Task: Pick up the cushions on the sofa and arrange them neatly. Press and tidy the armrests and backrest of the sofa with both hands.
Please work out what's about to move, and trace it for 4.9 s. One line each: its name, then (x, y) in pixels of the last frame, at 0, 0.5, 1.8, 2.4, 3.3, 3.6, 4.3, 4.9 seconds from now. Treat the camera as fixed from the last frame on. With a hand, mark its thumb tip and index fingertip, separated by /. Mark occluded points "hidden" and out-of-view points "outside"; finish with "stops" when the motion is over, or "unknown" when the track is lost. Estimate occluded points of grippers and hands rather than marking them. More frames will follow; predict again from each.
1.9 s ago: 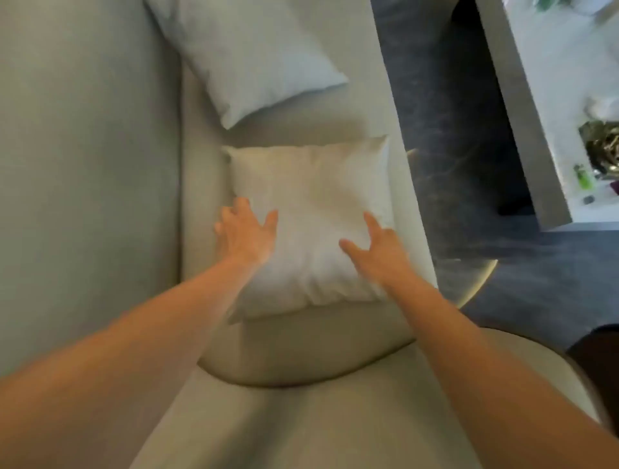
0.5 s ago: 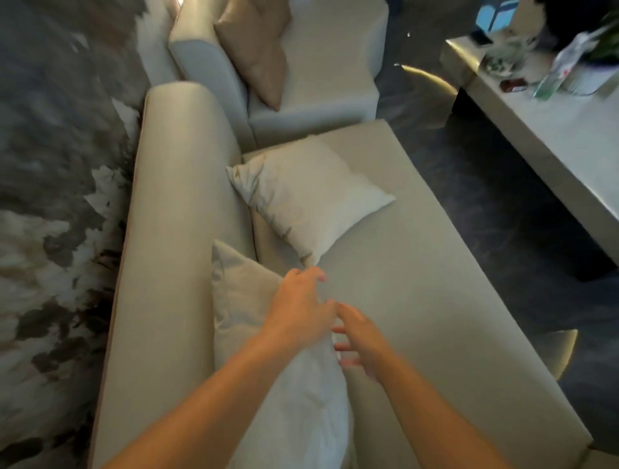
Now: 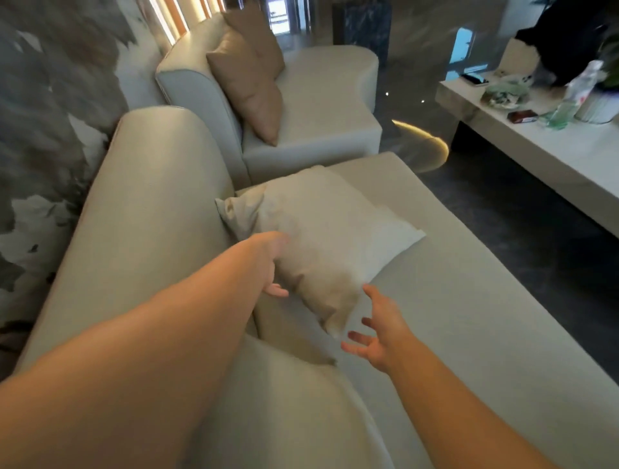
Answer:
light grey cushion: (324, 237) (321, 240) (235, 188) stops
cream leather sofa: (426, 338) (426, 338) (426, 338) (426, 338) (466, 453) outside outside outside
left hand: (293, 239)/(274, 253) (304, 235)/(257, 244) (187, 263)/(190, 252) unknown
right hand: (359, 285)/(372, 300) (335, 277)/(361, 273) (332, 311)/(324, 321) unknown

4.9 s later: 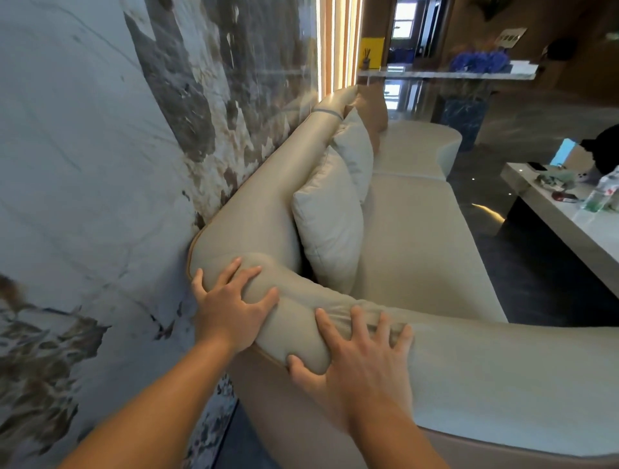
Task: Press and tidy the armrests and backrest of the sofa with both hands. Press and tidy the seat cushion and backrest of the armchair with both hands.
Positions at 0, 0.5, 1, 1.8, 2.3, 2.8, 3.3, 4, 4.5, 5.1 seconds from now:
left hand: (276, 287)/(262, 269) (328, 288)/(323, 291) (343, 317)/(325, 319) (322, 286)/(311, 294) (325, 294)/(320, 282) (310, 395)/(307, 346) unknown
right hand: (290, 354)/(318, 310) (304, 350)/(337, 295) (326, 408)/(346, 338) (320, 334)/(341, 306) (335, 354)/(351, 308) (385, 436)/(380, 370) unknown

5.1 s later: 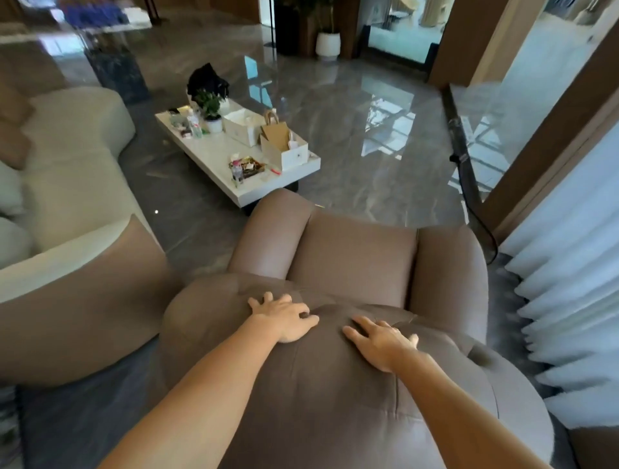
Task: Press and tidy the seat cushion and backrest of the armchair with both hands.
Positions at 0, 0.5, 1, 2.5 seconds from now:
brown leather armchair: (348, 324) (367, 319) (406, 341) (481, 310)
left hand: (318, 318)/(306, 319) (361, 322)/(339, 322) (441, 368)/(405, 369) (587, 329)/(539, 321)
right hand: (345, 325)/(353, 319) (379, 325)/(379, 321) (465, 364)/(447, 350) (592, 306)/(551, 288)

